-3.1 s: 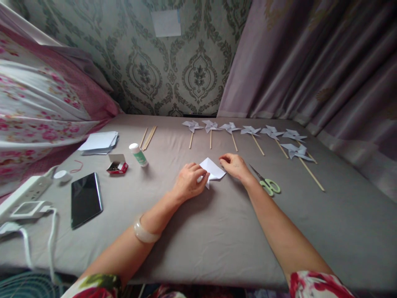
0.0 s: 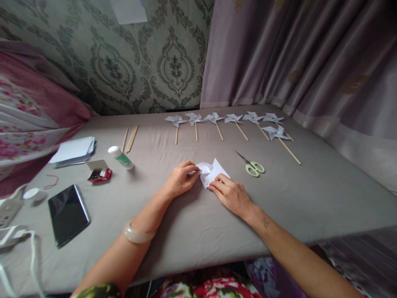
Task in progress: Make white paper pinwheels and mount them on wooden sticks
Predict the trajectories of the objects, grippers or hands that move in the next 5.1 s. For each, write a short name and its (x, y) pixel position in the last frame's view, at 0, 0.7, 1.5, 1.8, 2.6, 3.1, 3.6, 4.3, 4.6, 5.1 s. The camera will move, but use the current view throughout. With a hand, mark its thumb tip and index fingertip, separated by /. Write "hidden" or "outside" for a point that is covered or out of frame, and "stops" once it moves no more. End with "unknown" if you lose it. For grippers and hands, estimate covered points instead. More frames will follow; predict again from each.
green and white glue stick: (122, 158) (122, 158) (122, 158) (122, 158) (122, 158) (118, 156) (196, 154) (234, 151) (229, 159) (217, 162)
left hand: (200, 172)/(201, 173) (206, 179)/(210, 178) (207, 179)/(209, 178) (207, 179)/(209, 178) (132, 163)/(123, 167) (132, 157)/(124, 159) (212, 161)/(206, 162) (200, 167)/(202, 168) (205, 173)/(207, 172) (202, 173)/(203, 171)
right hand: (210, 187)/(209, 188) (215, 180)/(212, 183) (216, 175)/(214, 178) (215, 175)/(214, 178) (219, 167)/(222, 173) (229, 160)/(231, 163) (216, 170)/(216, 159) (241, 155)/(239, 151) (229, 158)/(232, 150) (216, 164)/(215, 156)

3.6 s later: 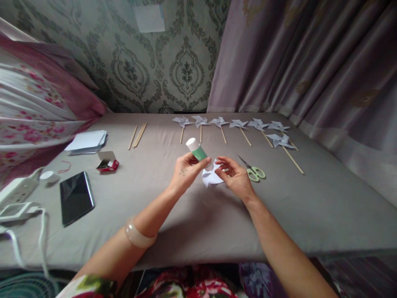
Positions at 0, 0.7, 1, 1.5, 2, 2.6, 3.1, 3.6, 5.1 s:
green and white glue stick: (198, 152) (234, 152) (228, 159) (217, 162) (214, 164) (214, 163) (213, 162) (212, 166) (113, 155)
left hand: (212, 159)/(206, 161) (201, 166)/(203, 167) (205, 173)/(207, 172) (202, 172)/(203, 171) (192, 163)/(194, 164) (206, 173)/(209, 172) (212, 181)/(210, 183) (212, 182)/(211, 182) (124, 159)/(120, 160)
right hand: (216, 169)/(216, 160) (240, 157)/(240, 153) (229, 158)/(233, 151) (216, 164)/(216, 156) (214, 165)/(213, 159) (213, 164)/(216, 163) (213, 164)/(208, 158) (215, 167)/(201, 164) (220, 174)/(218, 174)

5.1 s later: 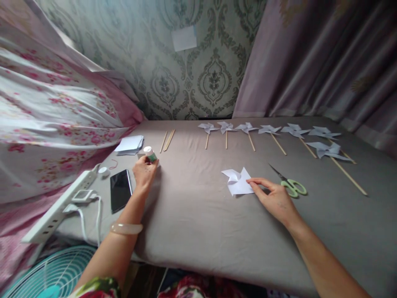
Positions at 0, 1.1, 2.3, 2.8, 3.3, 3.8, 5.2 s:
left hand: (159, 160)/(156, 161) (170, 165)/(164, 166) (237, 183)/(237, 187) stops
right hand: (251, 183)/(248, 183) (239, 193)/(240, 194) (245, 183)/(242, 185) (244, 183)/(243, 182) (245, 182)/(243, 182) (244, 183)/(240, 182) (245, 182)/(240, 184)

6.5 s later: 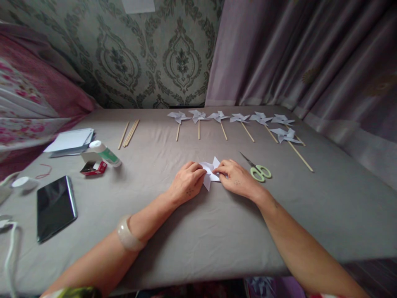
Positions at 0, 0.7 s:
left hand: (204, 175)/(208, 175) (213, 185)/(212, 182)

